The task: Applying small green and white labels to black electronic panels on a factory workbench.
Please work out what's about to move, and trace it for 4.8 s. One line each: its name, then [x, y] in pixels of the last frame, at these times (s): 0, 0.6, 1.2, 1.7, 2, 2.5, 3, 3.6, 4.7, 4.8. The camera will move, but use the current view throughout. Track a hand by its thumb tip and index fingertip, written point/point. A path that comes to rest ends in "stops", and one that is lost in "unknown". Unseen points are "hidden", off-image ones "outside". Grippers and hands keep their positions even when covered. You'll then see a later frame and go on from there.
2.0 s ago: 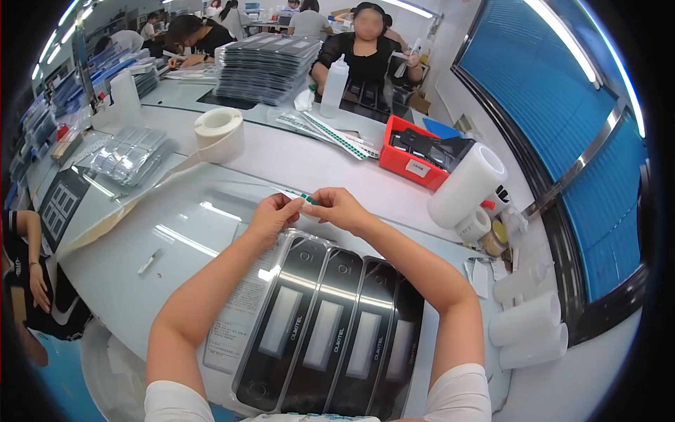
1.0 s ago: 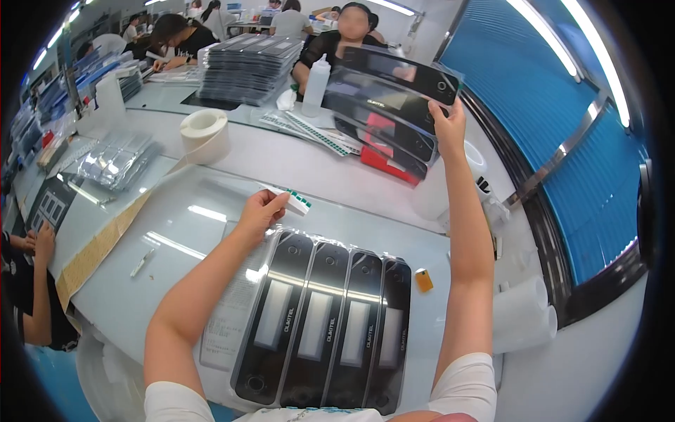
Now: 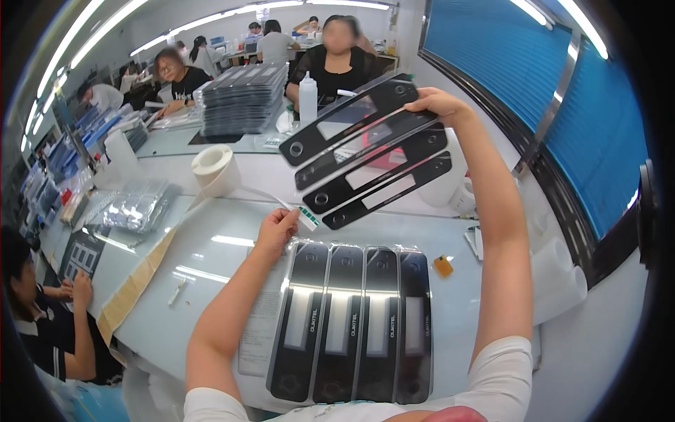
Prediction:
white strip of green labels: [280, 200] [278, 199] [271, 196] [273, 196] [280, 202] [295, 196] [285, 197] [266, 179] [302, 201] [330, 199]
sheet of black panels with clear windows: [367, 154] [372, 94] [384, 158] [379, 160] [380, 100] [416, 80] [419, 90] [323, 118] hidden hidden
left hand: [294, 211]/[292, 217] [298, 209]/[295, 217] [298, 211]/[295, 218] [299, 210]/[295, 217] [298, 212]/[295, 218] [309, 202]/[308, 208] [303, 199]/[303, 206] [305, 202]/[301, 205] [170, 215]/[172, 208] [182, 219]/[189, 210]
right hand: [406, 106]/[401, 103] [416, 77]/[415, 81] [380, 94]/[380, 91] [376, 98]/[375, 95] [416, 50]/[419, 57] [432, 79]/[436, 78] [426, 70]/[429, 75] [316, 219]/[325, 211] [382, 271]/[389, 272] [391, 265]/[397, 267]

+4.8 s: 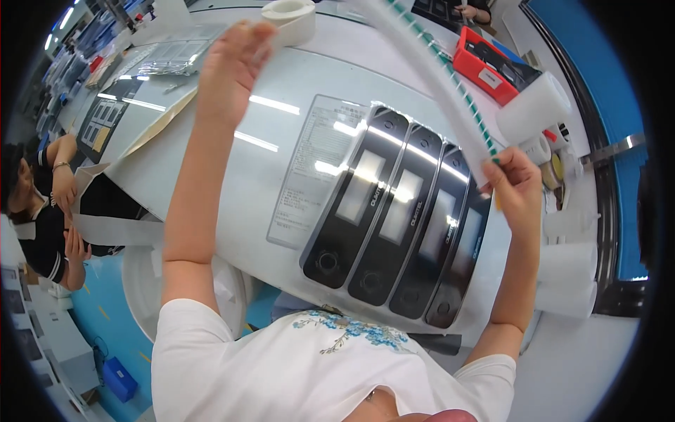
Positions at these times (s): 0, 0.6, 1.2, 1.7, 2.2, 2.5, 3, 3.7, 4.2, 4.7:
white strip of green labels: [435, 72] [285, 163] [297, 119] [298, 107] [294, 109] [298, 163] [301, 172] [313, 100] [319, 106] [330, 186]
left hand: [251, 43]/[262, 37] [321, 145]/[347, 147] [367, 128]/[388, 141] [361, 122]/[366, 146] [366, 119]/[378, 122] [367, 136]/[376, 132] [369, 140]/[378, 133] [395, 126]/[384, 159] [399, 126]/[388, 157] [398, 147]/[410, 141]
right hand: [476, 165]/[481, 170] [487, 150]/[482, 161] [401, 127]/[392, 113] [408, 121]/[404, 120] [400, 103]/[404, 113] [387, 106]/[392, 117] [385, 108]/[392, 117] [433, 135]/[426, 126] [431, 137]/[430, 137] [421, 119]/[426, 129]

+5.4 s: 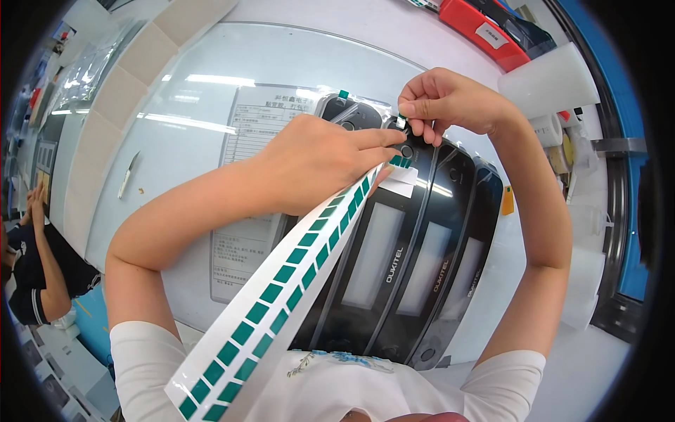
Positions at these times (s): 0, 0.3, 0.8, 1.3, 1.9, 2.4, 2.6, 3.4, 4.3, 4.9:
white strip of green labels: [295, 274] [294, 274] [238, 144] [297, 103] [313, 241] [331, 281] [325, 286] [356, 106] [387, 284] [231, 357]
left hand: [367, 167]/[389, 157] [365, 170]/[388, 160] [388, 151]/[392, 163] [427, 150]/[396, 185] [430, 174]/[443, 158] [432, 194]/[423, 179] [431, 193]/[428, 174] [474, 181]/[443, 204] [465, 215]/[468, 193] [339, 312]/[357, 286]
right hand: [400, 110]/[407, 121] [401, 110]/[405, 120] [457, 122]/[454, 119] [465, 161]/[462, 158] [456, 125]/[457, 138] [446, 132]/[450, 145] [447, 133]/[451, 145] [520, 203]/[511, 203] [484, 160]/[486, 166] [498, 181]/[493, 178]

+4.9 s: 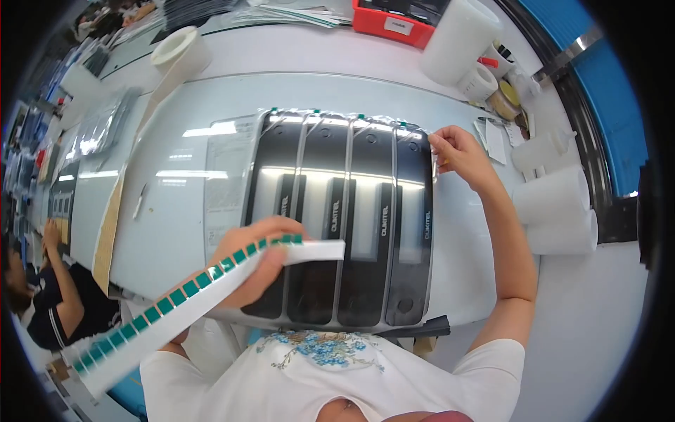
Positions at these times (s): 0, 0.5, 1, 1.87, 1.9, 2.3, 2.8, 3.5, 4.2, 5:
white strip of green labels: [206, 290] [183, 258] [168, 231] [168, 239] [174, 236] [189, 248] [244, 183] [372, 91] [281, 141] [263, 149]
sheet of four black panels: [343, 216] [332, 218] [311, 232] [183, 212] stops
sheet of four black panels: hidden hidden [293, 282] [338, 208] [337, 208] [338, 218] [341, 233] stops
small orange scraper: [448, 154] [448, 154] [448, 154] [448, 154] [448, 154] [447, 150] [445, 144] [422, 132] [382, 130] [331, 126]
left hand: [281, 244]/[300, 231] [227, 230]/[238, 203] [192, 212]/[221, 197] [216, 230]/[247, 213] [222, 229]/[249, 210] [242, 231]/[268, 220] [325, 185]/[348, 189] [396, 149]/[382, 153] [348, 147]/[352, 137] [313, 143]/[305, 146]
right hand: [433, 138]/[431, 139] [438, 103]/[437, 108] [442, 75]/[432, 81] [381, 96]/[390, 99] [376, 97]/[387, 102] [364, 105]/[382, 123] [444, 156]/[458, 150] [426, 143]/[417, 122] [396, 134]/[381, 116] [351, 125]/[327, 111]

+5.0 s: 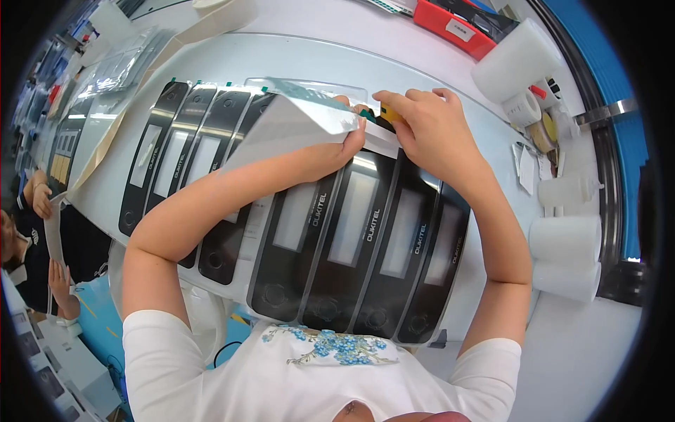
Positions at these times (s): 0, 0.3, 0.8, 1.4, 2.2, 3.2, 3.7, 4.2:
white strip of green labels: [306, 118] [278, 176] [261, 142] [229, 180] [237, 179] [221, 120] [219, 116] [207, 127]
small orange scraper: [389, 113] [379, 109] [355, 90] [324, 100] [335, 115] hidden hidden [401, 87]
left hand: [362, 126]/[351, 126] [343, 134]/[347, 129] [306, 114]/[307, 109] [302, 132]/[292, 128] [294, 130]/[288, 127] [302, 118]/[308, 121] [299, 113]/[306, 113] [295, 115]/[310, 107]
right hand: [403, 116]/[382, 96] [396, 119]/[374, 101] [377, 108]/[355, 86] [345, 96]/[326, 83] [361, 108]/[341, 91] [334, 109]/[338, 115] [322, 106]/[331, 114] [336, 78]/[347, 85]

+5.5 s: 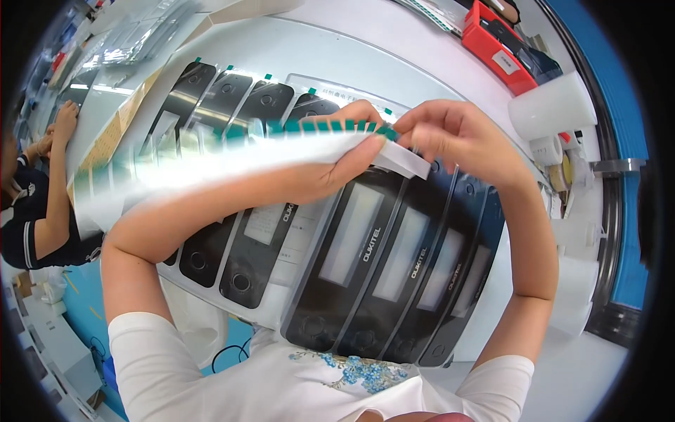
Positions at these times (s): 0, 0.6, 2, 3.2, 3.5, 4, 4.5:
white strip of green labels: [258, 153] [332, 122] [341, 124] [392, 260] [401, 269] [396, 257] [429, 158]
left hand: [374, 154]/[381, 141] [407, 158]/[385, 181] [429, 169]/[420, 167] [434, 214]/[451, 193] [436, 213]/[452, 193] [437, 209]/[454, 193] [480, 203]/[467, 202]
right hand: [412, 126]/[411, 128] [444, 161]/[444, 147] [459, 138]/[449, 142] [460, 152]/[463, 164] [464, 152]/[464, 161] [489, 170]/[476, 162] [512, 205]/[504, 205]

